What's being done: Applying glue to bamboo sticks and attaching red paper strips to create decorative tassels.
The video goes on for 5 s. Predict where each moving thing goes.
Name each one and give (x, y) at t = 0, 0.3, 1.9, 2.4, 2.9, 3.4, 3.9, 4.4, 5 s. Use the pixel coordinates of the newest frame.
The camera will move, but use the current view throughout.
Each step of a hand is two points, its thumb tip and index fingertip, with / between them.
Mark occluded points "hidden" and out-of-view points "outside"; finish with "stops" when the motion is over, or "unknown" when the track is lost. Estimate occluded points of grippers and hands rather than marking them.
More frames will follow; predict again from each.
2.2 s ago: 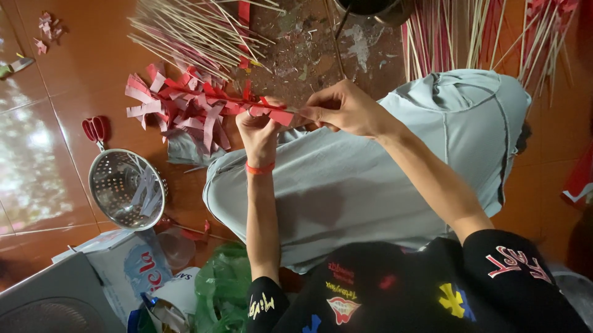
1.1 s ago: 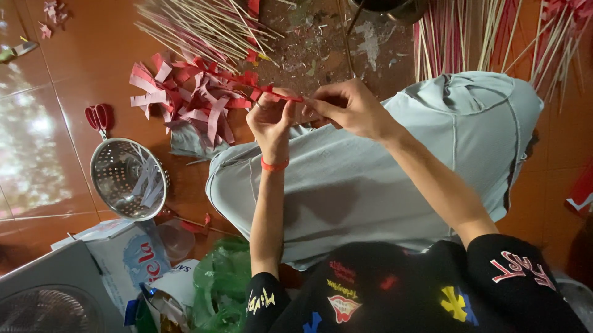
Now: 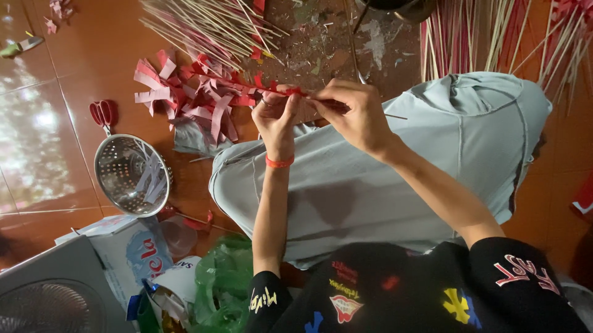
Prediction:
bamboo stick wrapped in red paper fringe: (302, 95) (305, 95) (291, 91) stops
left hand: (294, 95)/(294, 95) (293, 95)/(294, 89) (284, 92)/(283, 94) (281, 91)/(280, 85) (280, 90)/(279, 85) (280, 89)/(278, 90) (287, 91)/(287, 91) (282, 89)/(280, 83) (280, 89)/(256, 66)

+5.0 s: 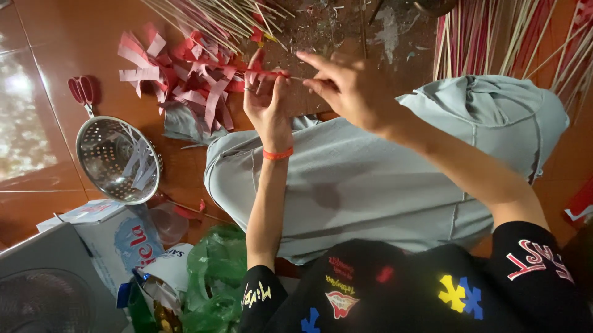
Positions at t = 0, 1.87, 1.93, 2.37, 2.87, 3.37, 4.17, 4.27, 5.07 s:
plain bamboo stick: hidden hidden hidden hidden (557, 39) (476, 53) (444, 74) (426, 76) (346, 76)
left hand: (283, 79)/(257, 52) (298, 75)/(299, 53) (301, 75)/(303, 54) (314, 73)/(319, 61) (320, 76)/(323, 63) (329, 91)/(331, 72) (343, 90)/(349, 77) (345, 88)/(352, 77) (346, 87)/(359, 94)
right hand: (307, 85)/(298, 52) (567, 28)/(575, 28) (549, 31)/(560, 29) (503, 37)/(524, 18) outside/(545, 10) (455, 40)/(451, 39) (445, 79)/(438, 72) (427, 86)/(423, 78) (382, 88)/(366, 68)

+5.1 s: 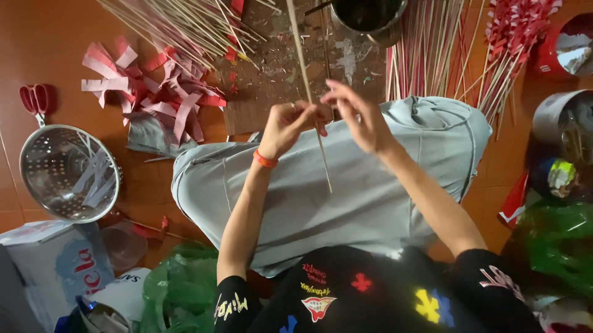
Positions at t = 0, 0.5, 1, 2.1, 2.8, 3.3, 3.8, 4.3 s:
plain bamboo stick: (309, 95) (359, 113) (350, 112) (352, 79) (335, 84) (335, 87) (305, 122) (240, 104)
fringed red paper strip: hidden hidden hidden (226, 56) (280, 79) (282, 95) (232, 107) (105, 138)
left hand: (310, 105)/(321, 112) (235, 104)/(229, 106) (195, 103)/(181, 110) (235, 79)/(229, 67) (261, 92)/(263, 90) (247, 91)/(279, 86) (173, 75)/(172, 59) (43, 144)/(17, 128)
right hand: (340, 106)/(326, 89) (365, 70)/(347, 75) (352, 80)/(335, 87) (322, 69)/(319, 59) (289, 95)/(293, 58) (295, 104)/(299, 70) (288, 150)/(278, 132) (212, 115)/(205, 100)

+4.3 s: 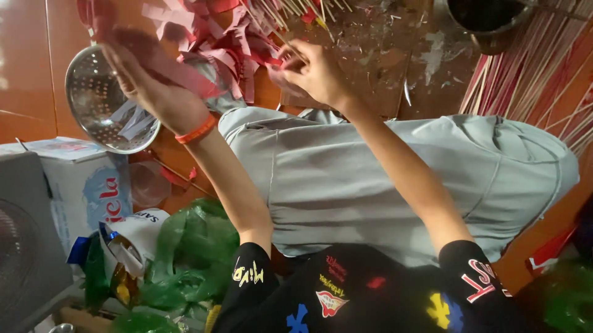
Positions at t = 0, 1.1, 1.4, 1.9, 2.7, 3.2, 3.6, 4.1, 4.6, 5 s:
plain bamboo stick: (313, 70) (363, 103) (349, 109) (385, 100) (406, 107) (366, 122) (366, 126) (367, 126) (372, 128) (371, 130)
fringed red paper strip: (176, 69) (285, 53) (287, 60) (305, 49) (341, 34) (356, 42) (359, 46) (363, 47) (368, 59) (356, 65)
left hand: (122, 59)/(102, 37) (254, 42)/(269, 14) (250, 39)/(262, 15) (261, 34)/(256, 10) (305, 42)/(306, 23) (310, 49)/(331, 38) (313, 55)/(336, 37) (294, 56)/(339, 33) (304, 56)/(338, 42) (314, 59)/(339, 50)
right hand: (282, 74)/(279, 57) (356, 83)/(324, 92) (337, 101)/(313, 100) (375, 79)/(344, 86) (394, 88)/(368, 92) (357, 106)/(339, 112) (354, 109)/(338, 113) (355, 106)/(338, 117) (362, 108)/(342, 131) (361, 113)/(340, 135)

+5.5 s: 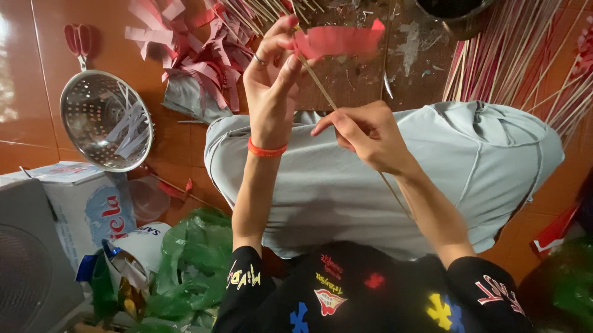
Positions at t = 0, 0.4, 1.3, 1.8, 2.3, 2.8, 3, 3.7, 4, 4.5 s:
plain bamboo stick: (349, 128) (346, 128) (335, 115) (337, 107) (340, 110) (345, 115) (344, 115) (354, 130) (357, 131) (359, 132)
fringed red paper strip: (338, 41) (317, 32) (333, 55) (323, 54) (311, 61) (312, 67) (312, 67) stops
left hand: (294, 58)/(294, 45) (294, 59)/(300, 55) (291, 62)/(295, 56) (304, 68)/(303, 66) (308, 75)/(295, 32) (318, 75)/(321, 61) (319, 75)/(322, 62) stops
right hand: (336, 116)/(321, 133) (332, 114)/(317, 127) (326, 121)/(328, 97) (340, 113)/(330, 75) (342, 121)/(327, 83) (343, 118)/(335, 74) (347, 116)/(337, 72) (344, 116)/(344, 72) (346, 114)/(342, 71) (347, 114)/(336, 70)

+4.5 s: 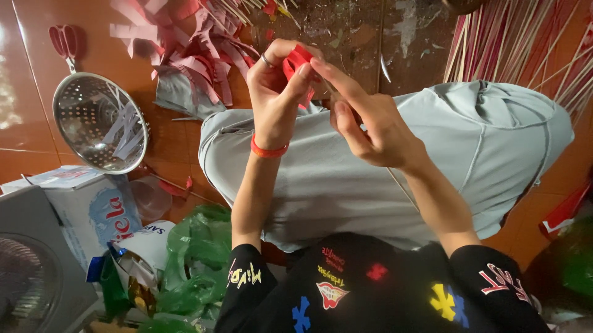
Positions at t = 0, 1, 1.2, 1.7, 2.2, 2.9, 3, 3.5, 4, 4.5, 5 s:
plain bamboo stick: (354, 125) (358, 125) (360, 125) (364, 129) (358, 130) (352, 138) (347, 133) (346, 120) (345, 132) (348, 130) (350, 141)
fringed red paper strip: (297, 63) (311, 62) (316, 62) (318, 65) (309, 66) (314, 66) (314, 64) (309, 56) (291, 82) (297, 84) (301, 96)
left hand: (309, 64)/(310, 57) (316, 71)/(315, 66) (321, 75)/(321, 69) (322, 80)/(321, 75) (306, 86)/(309, 58) (306, 92)/(308, 82) (300, 90)/(304, 81) (298, 90)/(297, 83) (297, 96)/(296, 91) (299, 98)/(301, 92) (307, 116)/(315, 97)
right hand: (341, 107)/(326, 61) (348, 107)/(328, 63) (350, 104)/(325, 63) (357, 98)/(329, 62) (350, 105)/(321, 72) (335, 131)/(312, 86) (328, 137)/(314, 81) (337, 119)/(318, 95) (335, 129)/(307, 121) (341, 124)/(312, 123) (347, 133)/(317, 143)

